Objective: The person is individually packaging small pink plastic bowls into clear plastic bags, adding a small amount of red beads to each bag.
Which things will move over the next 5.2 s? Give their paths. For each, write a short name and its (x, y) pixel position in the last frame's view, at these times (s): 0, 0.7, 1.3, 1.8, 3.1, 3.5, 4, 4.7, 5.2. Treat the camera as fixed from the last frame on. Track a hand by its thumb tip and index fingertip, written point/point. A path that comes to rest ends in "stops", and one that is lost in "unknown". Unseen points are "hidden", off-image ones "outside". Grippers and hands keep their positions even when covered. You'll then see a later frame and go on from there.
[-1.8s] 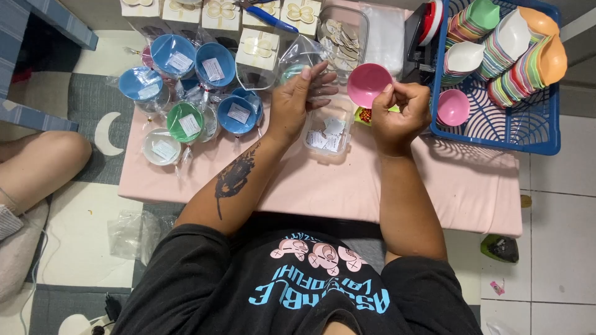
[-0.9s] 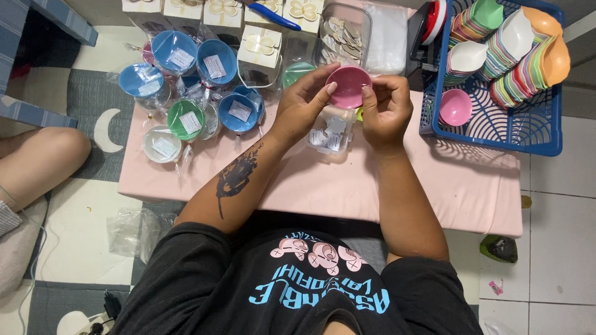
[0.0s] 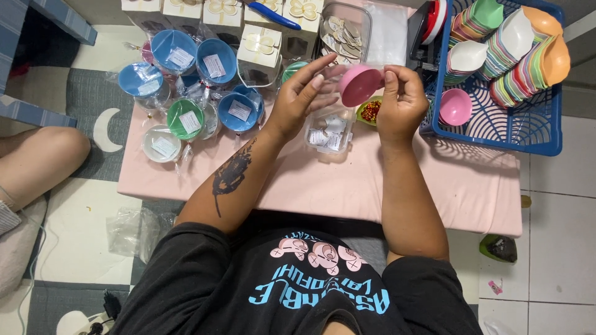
small pink plastic bowl: (360, 85) (334, 88) (309, 72) (316, 76) (320, 81) (326, 87) stops
clear plastic bag: (359, 85) (345, 86) (320, 64) (327, 69) (332, 79) (338, 84) stops
small white paper label: hidden hidden hidden (334, 124) (389, 66) (372, 79) (361, 84) (347, 89) (346, 88)
left hand: (327, 81)/(332, 54) (336, 89)/(337, 64) (310, 69)/(304, 49) (317, 74)/(312, 53) (320, 77)/(319, 58) (328, 83)/(330, 67) stops
right hand: (391, 73)/(388, 70) (375, 79)/(379, 81) (343, 112)/(344, 110) (339, 122)/(341, 117) (396, 72)/(403, 67) (382, 79)/(389, 73) (393, 88)/(378, 81) (368, 95)/(360, 83) (357, 93)/(361, 80)

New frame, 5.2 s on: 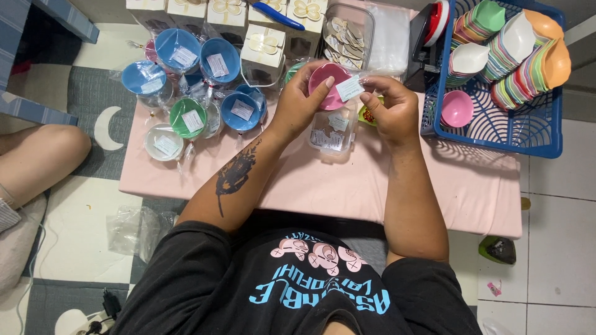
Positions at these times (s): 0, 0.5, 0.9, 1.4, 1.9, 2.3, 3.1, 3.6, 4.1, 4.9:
small pink plastic bowl: (330, 87) (333, 87) (335, 88) (334, 87) (333, 87) (342, 80) (342, 88) (344, 98) (342, 97) (334, 92)
clear plastic bag: (343, 84) (345, 84) (345, 85) (345, 85) (341, 83) (343, 79) (349, 83) (354, 91) (354, 91) (350, 84)
small white paper label: (349, 88) (349, 91) (347, 96) (346, 91) (331, 95) (337, 91) (345, 86) (342, 101) (341, 96) (333, 90)
left hand: (332, 81)/(332, 67) (336, 86)/(332, 67) (336, 87)/(334, 68) (336, 87)/(331, 66) (324, 74)/(327, 59) (322, 73)/(327, 56) (341, 96)/(337, 65) (357, 127)/(349, 72) (344, 112)/(347, 71) (345, 103)/(337, 69)
right hand: (360, 94)/(364, 80) (360, 91)/(365, 83) (355, 100)/(360, 94) (354, 94)/(361, 88) (352, 100)/(350, 94) (362, 89)/(356, 89) (379, 84)/(375, 80) (377, 81)/(375, 86) (397, 78)/(392, 78) (364, 100)/(365, 76)

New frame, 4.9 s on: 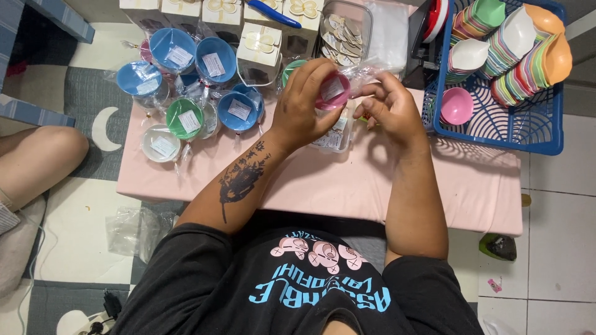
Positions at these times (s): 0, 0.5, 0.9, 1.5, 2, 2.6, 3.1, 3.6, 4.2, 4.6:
small pink plastic bowl: (332, 90) (340, 100) (341, 98) (340, 99) (338, 98) (331, 97) (328, 105) stops
clear plastic bag: (348, 83) (358, 92) (354, 89) (352, 91) (350, 95) (349, 97) (346, 97) (339, 106) stops
small white paper label: (332, 88) (338, 93) (341, 97) hidden hidden hidden hidden hidden hidden hidden
left hand: (344, 102)/(335, 67) (347, 111)/(353, 78) (342, 109)/(349, 75) (328, 107)/(350, 75) (353, 118)/(352, 74) (337, 100)/(344, 89) (332, 105)/(336, 95) (340, 112)/(334, 97) (333, 110)/(337, 94) (332, 109)/(337, 95)
right hand: (363, 99)/(364, 74) (351, 89)/(355, 76) (365, 82)/(366, 81) (360, 90)/(365, 90) (361, 89)/(367, 91) (360, 90)/(367, 96) (348, 119)/(372, 73) (336, 110)/(338, 97) (344, 100)/(341, 95) (339, 105)/(341, 101)

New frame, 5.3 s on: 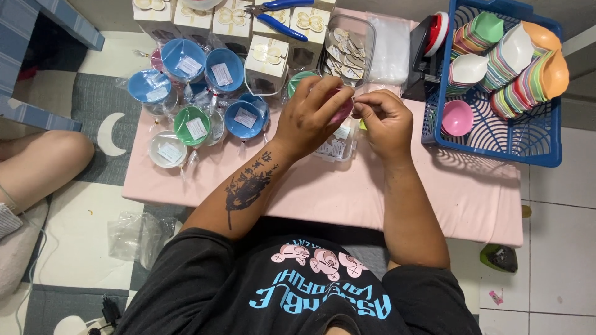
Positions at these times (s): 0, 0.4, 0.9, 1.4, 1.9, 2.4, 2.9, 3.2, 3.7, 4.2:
small pink plastic bowl: (339, 108) (335, 99) (335, 100) (345, 86) (339, 97) stops
clear plastic bag: (346, 108) (347, 99) (347, 99) (348, 88) (343, 98) stops
left hand: (348, 106)/(354, 87) (348, 107)/(357, 99) (351, 113)/(361, 100) (336, 101)/(323, 60) (326, 85)/(332, 78) (334, 90)/(334, 69) (334, 90)/(335, 69) (333, 90)/(335, 68) (336, 97)/(335, 70) (337, 103)/(333, 75)
right hand: (357, 100)/(358, 98) (358, 110)/(357, 108) (358, 111)/(358, 111) (366, 105)/(368, 103) (364, 110)/(362, 109) (360, 107)/(355, 110) (359, 110)/(359, 106) (360, 109)/(365, 101) (367, 104)/(364, 103) (368, 103)/(367, 103)

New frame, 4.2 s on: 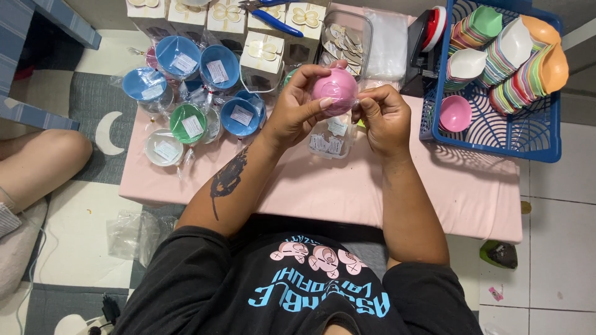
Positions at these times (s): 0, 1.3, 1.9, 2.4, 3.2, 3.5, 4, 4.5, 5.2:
small pink plastic bowl: (334, 92) (353, 78) (332, 89) (334, 94) (329, 113) (328, 120) (325, 131) (322, 142) (327, 135)
clear plastic bag: (338, 93) (356, 79) (334, 90) (337, 93) (340, 116) (336, 118) (347, 118) (332, 136) (332, 132)
small white paper label: hidden (361, 77) (331, 91) (332, 93) hidden hidden hidden (324, 143) (327, 138)
left hand: (333, 99)/(329, 70) (336, 98)/(325, 55) (331, 113)/(327, 65) (328, 109)/(327, 71) (337, 115)/(333, 113) (340, 121)/(339, 116) (343, 126)/(348, 125) (341, 126)/(345, 131) (342, 125)/(348, 121)
right hand: (365, 98)/(364, 98) (375, 100)/(378, 95) (353, 101)/(360, 98) (356, 94)/(358, 93) (343, 112)/(344, 112) (344, 112)/(345, 116) (349, 109)/(355, 122) (362, 125)/(361, 96) (350, 112)/(351, 111)

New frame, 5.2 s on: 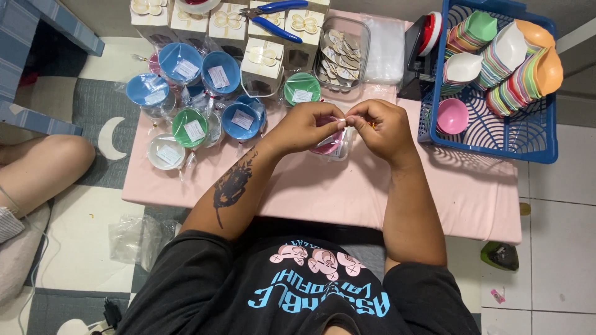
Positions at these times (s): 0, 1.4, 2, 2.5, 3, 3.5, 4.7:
clear plastic bag: (332, 135) (333, 123) stops
small white paper label: (326, 140) (329, 130) stops
metallic twist tie: hidden hidden hidden (385, 108) (348, 110) (345, 109) (347, 104)
left hand: (341, 127)/(347, 124) (341, 113)/(342, 115) (341, 114)/(342, 116) (341, 110)/(344, 110) stops
right hand: (349, 115)/(349, 114) (375, 120)/(374, 116) (378, 117)/(378, 115) (369, 102)/(371, 97) (360, 105)/(364, 103) (364, 101)/(367, 99) (355, 101)/(358, 98)

